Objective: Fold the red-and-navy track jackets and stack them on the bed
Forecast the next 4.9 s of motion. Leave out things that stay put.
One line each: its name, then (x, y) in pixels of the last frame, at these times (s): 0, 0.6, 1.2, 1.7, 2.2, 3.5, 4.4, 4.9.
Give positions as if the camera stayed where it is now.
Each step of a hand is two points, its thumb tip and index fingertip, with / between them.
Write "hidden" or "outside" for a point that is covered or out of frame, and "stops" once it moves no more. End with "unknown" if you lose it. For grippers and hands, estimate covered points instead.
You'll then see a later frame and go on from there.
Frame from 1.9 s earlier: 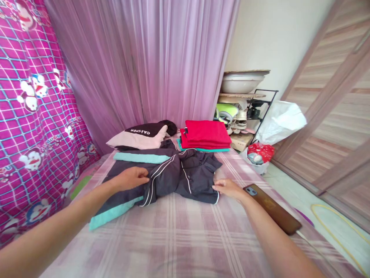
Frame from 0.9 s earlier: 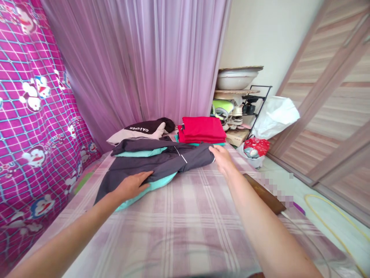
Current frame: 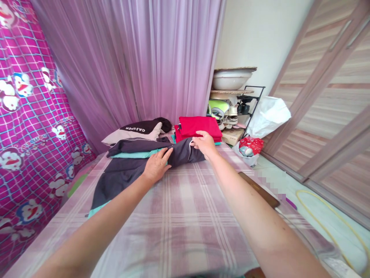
navy track jacket with teal panels: (149, 158) (147, 155) (145, 157) (160, 171) (164, 172) (161, 167) (147, 167) (147, 168)
left hand: (169, 166)/(173, 150) (165, 149)/(166, 149) (166, 143)/(166, 142) (171, 171)/(171, 176) (161, 159)/(161, 156) (160, 169)/(161, 163) (139, 175)/(142, 171) (132, 187)/(132, 179)
right hand: (191, 138)/(193, 132) (191, 163)/(189, 161) (191, 148)/(189, 150) (206, 162)/(213, 164) (207, 146)/(206, 149) (213, 161)/(217, 166) (175, 129)/(172, 127) (194, 163)/(195, 163)

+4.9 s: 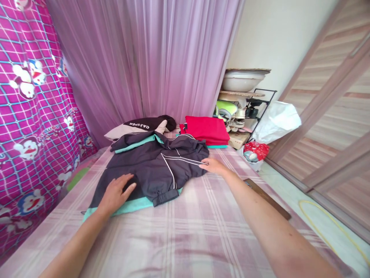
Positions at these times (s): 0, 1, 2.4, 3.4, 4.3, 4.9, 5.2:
navy track jacket with teal panels: (150, 167) (162, 175) (166, 173) (168, 175) (167, 180) (169, 179) (170, 164)
left hand: (134, 185)/(134, 177) (132, 202)/(136, 195) (146, 196)/(146, 184) (130, 208)/(123, 214) (135, 151)/(131, 139) (141, 140)/(141, 139) (145, 128)/(144, 122)
right hand: (200, 165)/(200, 165) (201, 182)/(192, 168) (214, 129)/(216, 134) (238, 164)/(246, 168) (211, 155)/(211, 149) (213, 151)/(213, 150) (214, 148)/(215, 141)

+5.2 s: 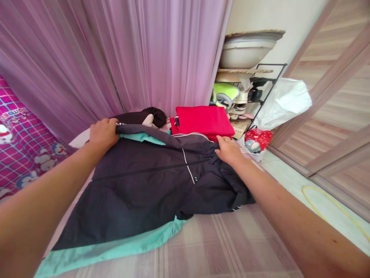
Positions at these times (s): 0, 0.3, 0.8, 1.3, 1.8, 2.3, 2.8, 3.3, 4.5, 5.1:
navy track jacket with teal panels: (159, 178) (161, 185) (163, 186) (160, 184) (162, 183) (161, 183) (157, 187) (159, 184) (163, 185) (163, 186)
left hand: (118, 132)/(117, 122) (143, 187)/(146, 173) (145, 205)/(146, 189) (145, 207)/(144, 191) (145, 208)/(144, 191) (133, 208)/(130, 191) (79, 206)/(79, 202) (81, 203)/(82, 198) (127, 196)/(123, 184) (140, 207)/(135, 190)
right hand: (215, 149)/(215, 138) (201, 187)/(200, 186) (239, 247)/(249, 249) (230, 186)/(231, 177) (202, 187)/(200, 173) (206, 183)/(208, 172) (207, 184)/(209, 173) (224, 167)/(227, 161) (194, 190)/(193, 176) (196, 202)/(196, 182)

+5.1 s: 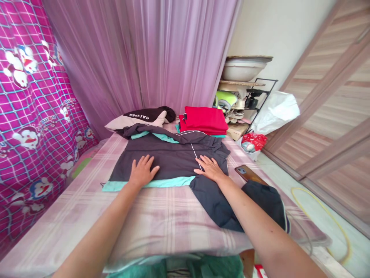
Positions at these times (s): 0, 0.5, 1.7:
left hand: (157, 167)/(153, 158) (164, 174)/(161, 164) (162, 177)/(160, 165)
right hand: (194, 170)/(196, 160) (182, 181)/(181, 167) (176, 160)/(178, 151)

